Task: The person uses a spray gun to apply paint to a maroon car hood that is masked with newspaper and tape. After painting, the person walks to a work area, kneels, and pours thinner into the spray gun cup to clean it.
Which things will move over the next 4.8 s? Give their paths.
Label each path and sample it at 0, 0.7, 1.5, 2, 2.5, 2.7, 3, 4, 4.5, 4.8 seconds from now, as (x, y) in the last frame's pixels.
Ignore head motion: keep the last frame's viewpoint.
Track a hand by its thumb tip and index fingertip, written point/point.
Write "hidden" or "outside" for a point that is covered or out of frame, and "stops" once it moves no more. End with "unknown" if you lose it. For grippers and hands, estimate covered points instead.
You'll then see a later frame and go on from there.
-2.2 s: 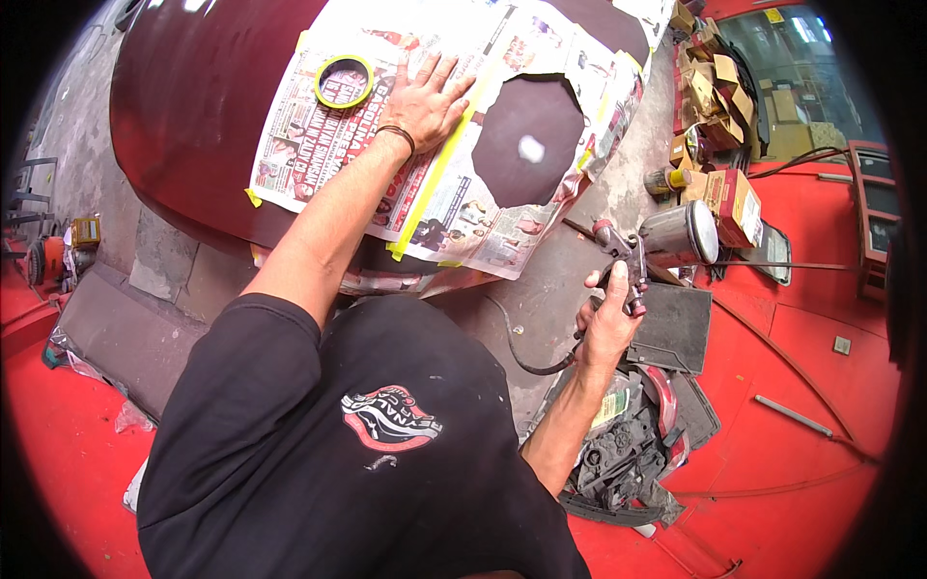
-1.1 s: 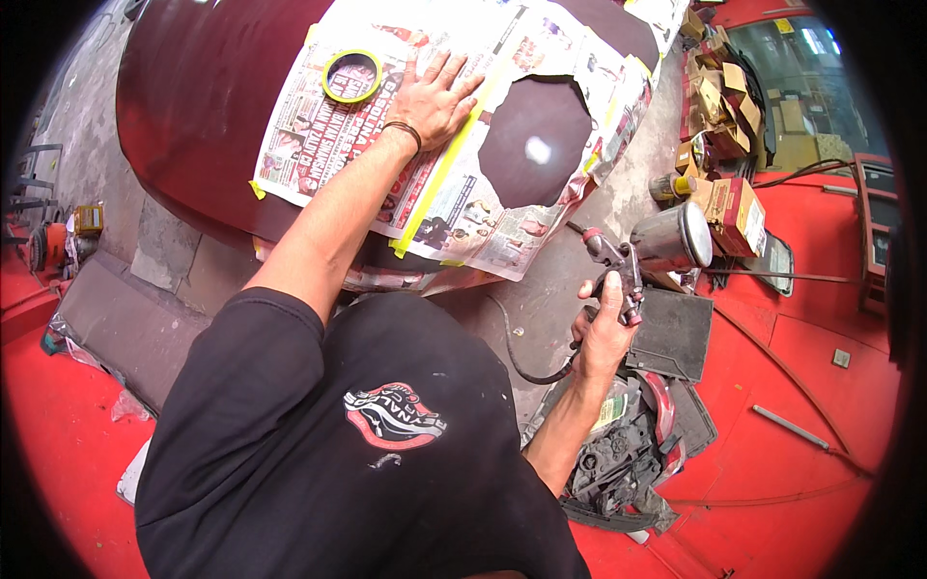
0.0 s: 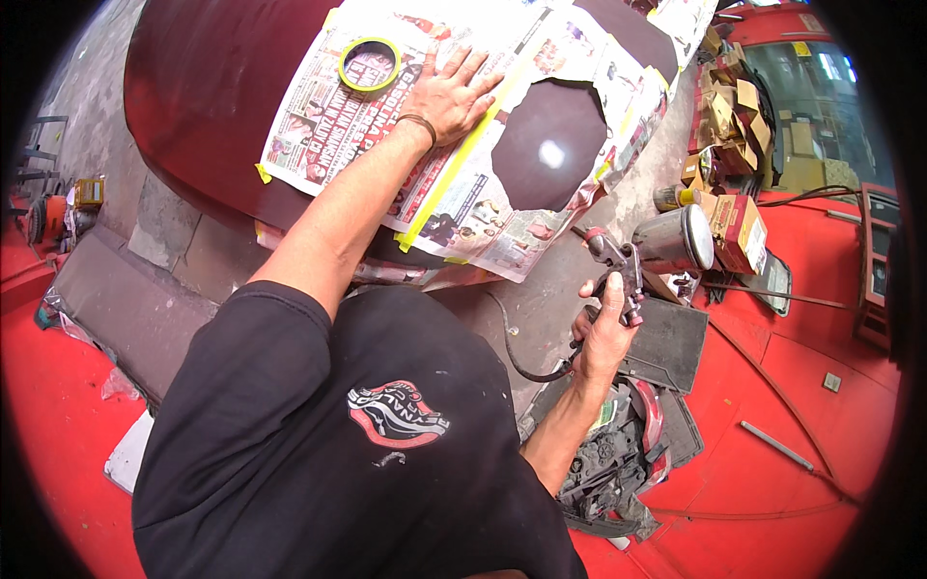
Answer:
spray gun with metal cup: (637, 259) (638, 247) (637, 269) (636, 285) (632, 276) (642, 266) (625, 262) (623, 286) (625, 275) (636, 265)
right hand: (617, 276)/(605, 280) (617, 262)/(604, 267) (622, 283)/(609, 285) (619, 298)/(601, 300) (616, 291)/(599, 293) (625, 282)/(609, 286) (607, 280)/(592, 279) (600, 297)/(585, 297) (598, 283)/(588, 283) (611, 273)/(599, 272)

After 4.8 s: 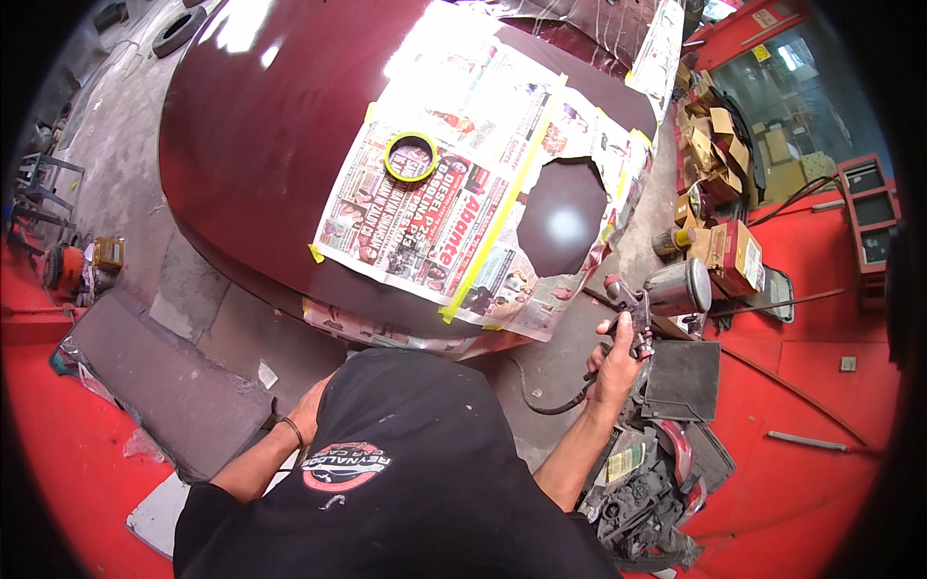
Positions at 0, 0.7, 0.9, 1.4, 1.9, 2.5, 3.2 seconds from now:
spray gun with metal cup: (646, 305) (650, 309) (648, 308) (633, 297) (632, 303) (627, 304) (638, 315)
left hand: (349, 416)/(344, 371) (342, 421)/(338, 386) (343, 420)/(338, 384) (326, 395)/(316, 388) (344, 392)/(339, 388) (345, 394)/(340, 390) (341, 366)/(340, 366)
right hand: (627, 316)/(617, 317) (629, 320)/(618, 321) (627, 320)/(615, 321) (613, 311)/(603, 314) (615, 312)/(602, 314) (610, 312)/(599, 311) (625, 326)/(608, 332)

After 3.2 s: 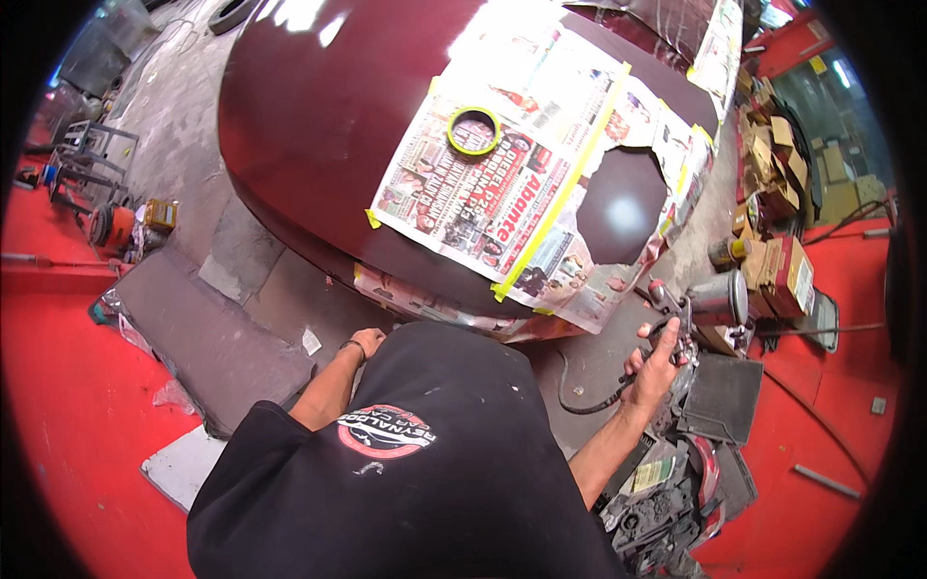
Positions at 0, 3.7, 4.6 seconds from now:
spray gun with metal cup: (690, 311) (686, 284) (687, 286)
left hand: (386, 338)/(384, 338) outside/(349, 542) (376, 373)/(373, 369)
right hand: (675, 322)/(658, 327) (674, 291)/(660, 295) (676, 292)/(665, 296)

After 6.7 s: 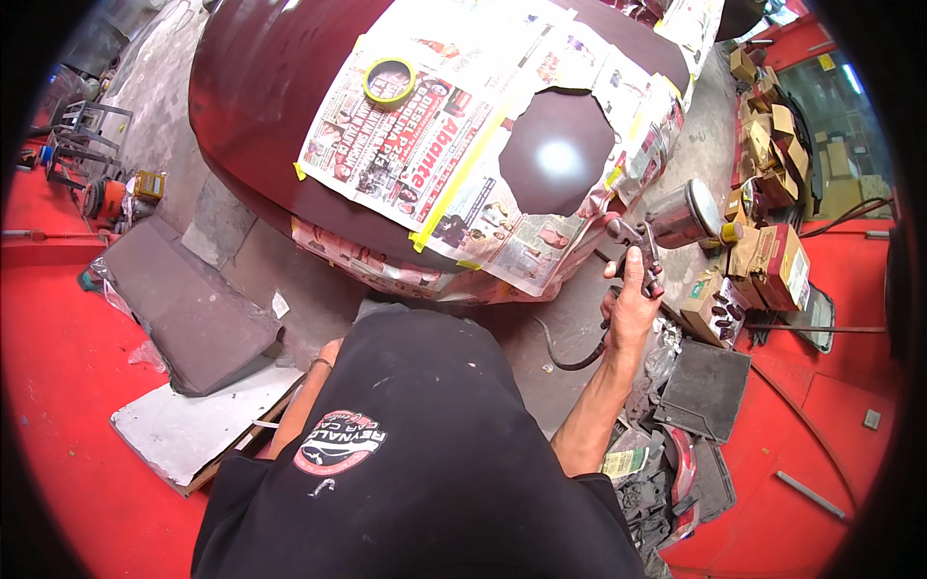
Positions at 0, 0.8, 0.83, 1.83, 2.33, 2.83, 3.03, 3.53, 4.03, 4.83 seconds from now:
spray gun with metal cup: (652, 236) (654, 220) (652, 219) (643, 222) (643, 229) (649, 237) (657, 239) (666, 246) (663, 254) (649, 260)
left hand: (353, 347)/(351, 341) (346, 338)/(345, 336) (346, 337)/(345, 335) (350, 323)/(348, 323) (355, 326)/(351, 325) (353, 326)/(350, 325) (352, 325)/(349, 325) (348, 325)/(346, 324) stops
right hand: (635, 250)/(626, 252) (638, 230)/(628, 239) (635, 230)/(625, 239) (626, 236)/(617, 241) (627, 244)/(619, 248) (633, 253)/(623, 259) (639, 250)/(628, 254) (648, 256)/(637, 259) (644, 265)/(632, 267) (634, 274)/(622, 277)

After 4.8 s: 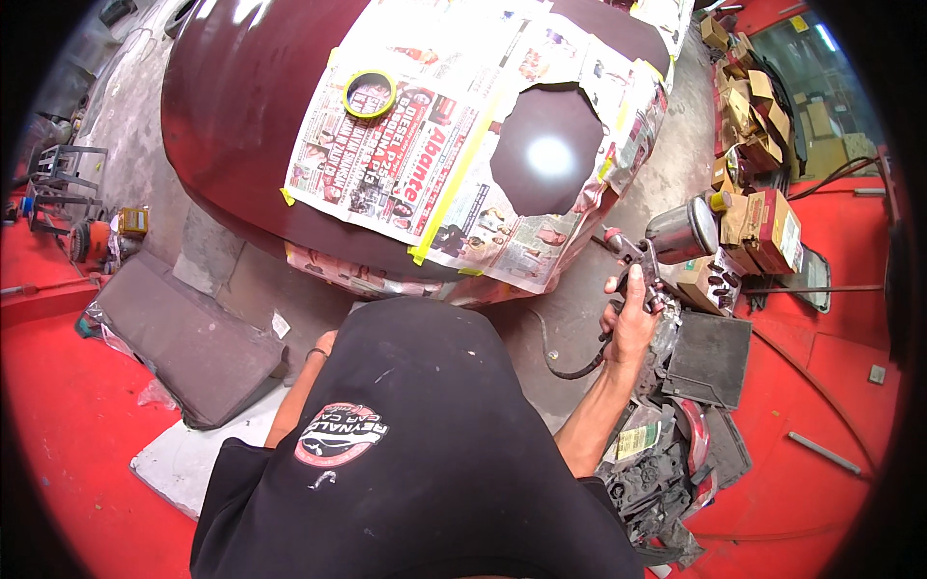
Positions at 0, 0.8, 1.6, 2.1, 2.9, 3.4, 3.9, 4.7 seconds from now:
spray gun with metal cup: (650, 253) (666, 249) (601, 266) (606, 280) (627, 252) (616, 247) (627, 253) (651, 259)
left hand: (348, 335)/(346, 334) (352, 332)/(351, 334) (338, 284)/(335, 284) (331, 282)/(329, 282) (339, 332)/(341, 335) (336, 332)/(338, 334) (341, 322)/(341, 323) (344, 319)/(342, 319)
right hand: (636, 268)/(625, 271) (647, 263)/(637, 265) (565, 297)/(582, 277) (570, 300)/(588, 287) (607, 266)/(597, 269) (595, 262)/(590, 263) (605, 265)/(597, 269) (625, 269)/(613, 276)

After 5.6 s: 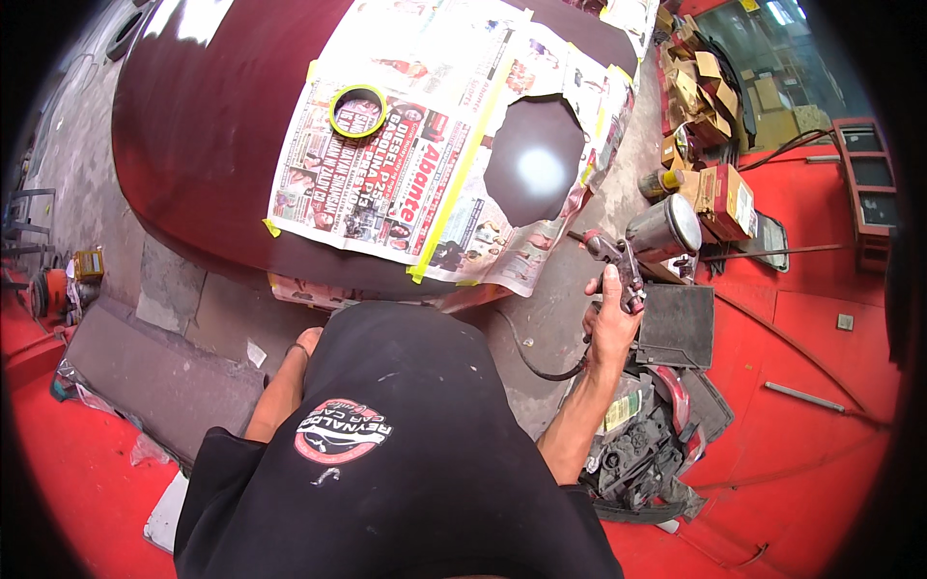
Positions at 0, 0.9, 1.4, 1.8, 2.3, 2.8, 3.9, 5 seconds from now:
spray gun with metal cup: (632, 253) (649, 250) (651, 252) (651, 264) (623, 250) (635, 245) (653, 277) (747, 222)
left hand: (331, 339)/(328, 338) (333, 335)/(329, 337) (333, 338)/(330, 340) (341, 350)/(335, 349) (353, 393)/(347, 393) (358, 408)/(356, 408) (365, 425)/(369, 427) (439, 398)/(430, 398)
right hand: (612, 267)/(606, 272) (626, 265)/(618, 267) (629, 267)/(620, 275) (613, 281)/(612, 273) (600, 259)/(592, 249) (608, 250)/(594, 236) (622, 294)/(616, 276) (728, 242)/(719, 229)

